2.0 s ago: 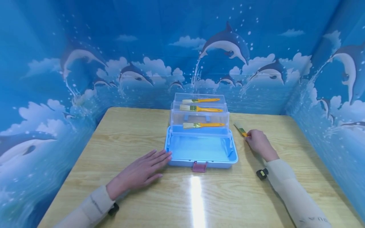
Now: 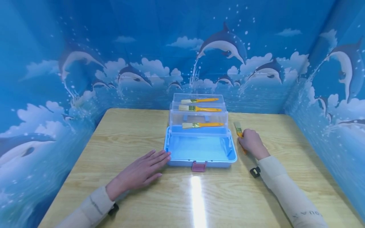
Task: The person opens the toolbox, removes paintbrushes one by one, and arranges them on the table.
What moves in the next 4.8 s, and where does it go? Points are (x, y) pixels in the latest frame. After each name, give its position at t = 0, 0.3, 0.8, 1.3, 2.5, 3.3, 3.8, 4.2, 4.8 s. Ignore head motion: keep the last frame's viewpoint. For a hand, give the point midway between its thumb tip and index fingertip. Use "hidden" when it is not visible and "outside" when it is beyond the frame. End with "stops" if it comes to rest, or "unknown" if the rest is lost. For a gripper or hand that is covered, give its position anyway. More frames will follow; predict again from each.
narrow paintbrush with orange handle: (241, 136) (241, 136) (247, 144) stops
right hand: (240, 140) (241, 138) (242, 127) (215, 122) (203, 127) (203, 125) (203, 125) (204, 125) (206, 123)

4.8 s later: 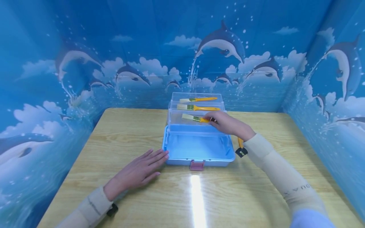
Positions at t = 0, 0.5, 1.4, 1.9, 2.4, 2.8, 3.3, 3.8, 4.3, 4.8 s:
narrow paintbrush with orange handle: (202, 120) (204, 120) (212, 121) (217, 124) (224, 128) (228, 128) (234, 129) (241, 130) (247, 131) (250, 131)
right hand: (204, 122) (206, 123) (215, 123) (221, 128) (227, 131) (231, 132) (236, 132) (242, 133) (248, 133) (251, 135)

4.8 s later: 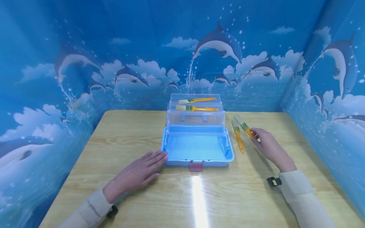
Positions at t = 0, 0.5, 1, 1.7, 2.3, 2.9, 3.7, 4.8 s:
right hand: (250, 134) (250, 136) (251, 136) (251, 137) (250, 137) (249, 138) (248, 140) (238, 125)

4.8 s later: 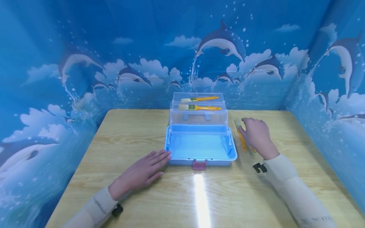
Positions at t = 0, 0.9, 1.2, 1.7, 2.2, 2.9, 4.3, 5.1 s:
wide paintbrush with orange handle: (199, 108) (199, 108) (199, 108) (199, 108) (199, 106) (199, 105) (203, 100) (210, 100)
right hand: (241, 124) (208, 108) (203, 107) (200, 109) (201, 108) (200, 107) (203, 101) (210, 101)

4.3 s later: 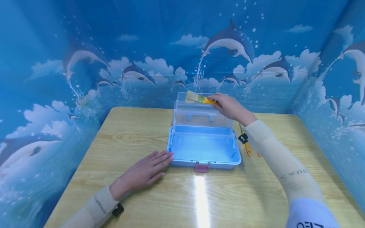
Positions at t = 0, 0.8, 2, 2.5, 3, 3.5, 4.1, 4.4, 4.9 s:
wide paintbrush with orange handle: (209, 101) (215, 101) (225, 105) (229, 107) (233, 110) (236, 113) (238, 116) (239, 117) (244, 119)
right hand: (209, 102) (216, 102) (226, 107) (230, 109) (234, 113) (237, 115) (239, 118) (240, 119) (246, 121)

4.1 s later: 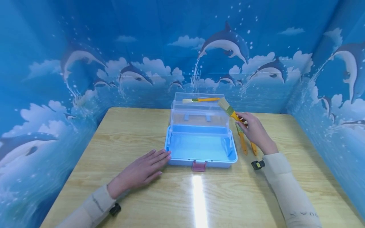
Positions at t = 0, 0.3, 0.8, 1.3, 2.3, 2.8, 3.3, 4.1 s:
wide paintbrush with orange handle: (234, 115) (236, 117) (240, 118) (246, 121) (251, 125) (254, 128) (260, 131) (266, 135)
right hand: (235, 118) (236, 119) (242, 120) (247, 123) (253, 127) (256, 130) (261, 133) (268, 138)

